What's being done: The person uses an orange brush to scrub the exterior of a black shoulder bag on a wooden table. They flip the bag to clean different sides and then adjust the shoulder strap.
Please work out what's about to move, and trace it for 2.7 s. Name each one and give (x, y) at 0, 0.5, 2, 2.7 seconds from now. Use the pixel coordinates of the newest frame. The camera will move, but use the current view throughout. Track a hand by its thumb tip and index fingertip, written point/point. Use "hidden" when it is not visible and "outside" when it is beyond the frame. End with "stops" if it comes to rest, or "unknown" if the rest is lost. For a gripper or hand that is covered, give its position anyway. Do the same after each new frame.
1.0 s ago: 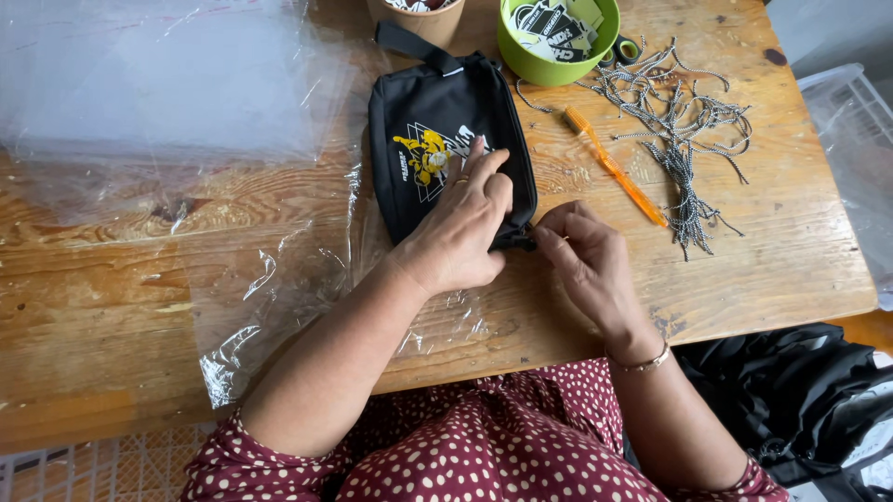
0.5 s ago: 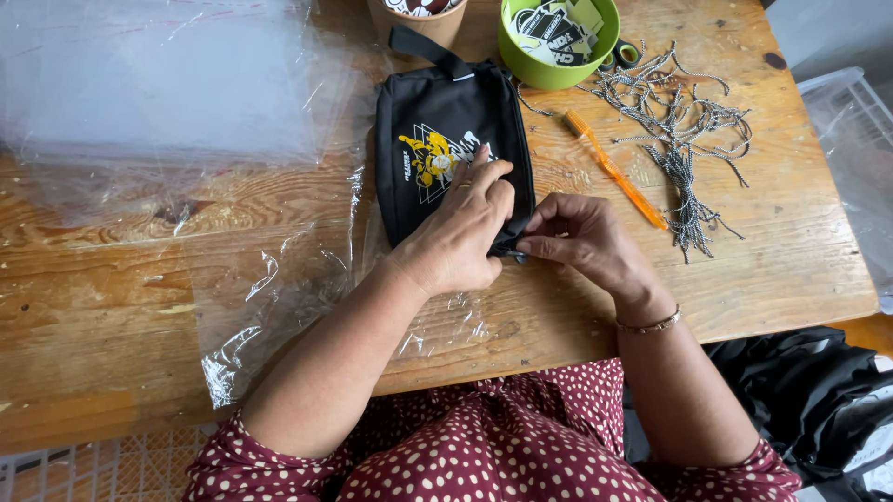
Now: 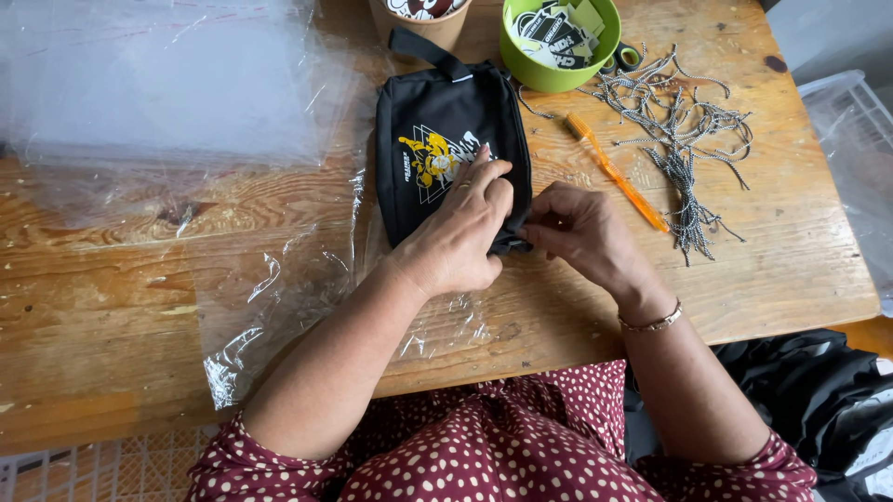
left hand: (490, 256)/(504, 218) (486, 255)/(504, 216) (485, 246)/(498, 206) (483, 241)/(491, 205)
right hand: (519, 236)/(523, 223) (514, 246)/(515, 235) (515, 238)/(524, 230) (500, 236)/(530, 245)

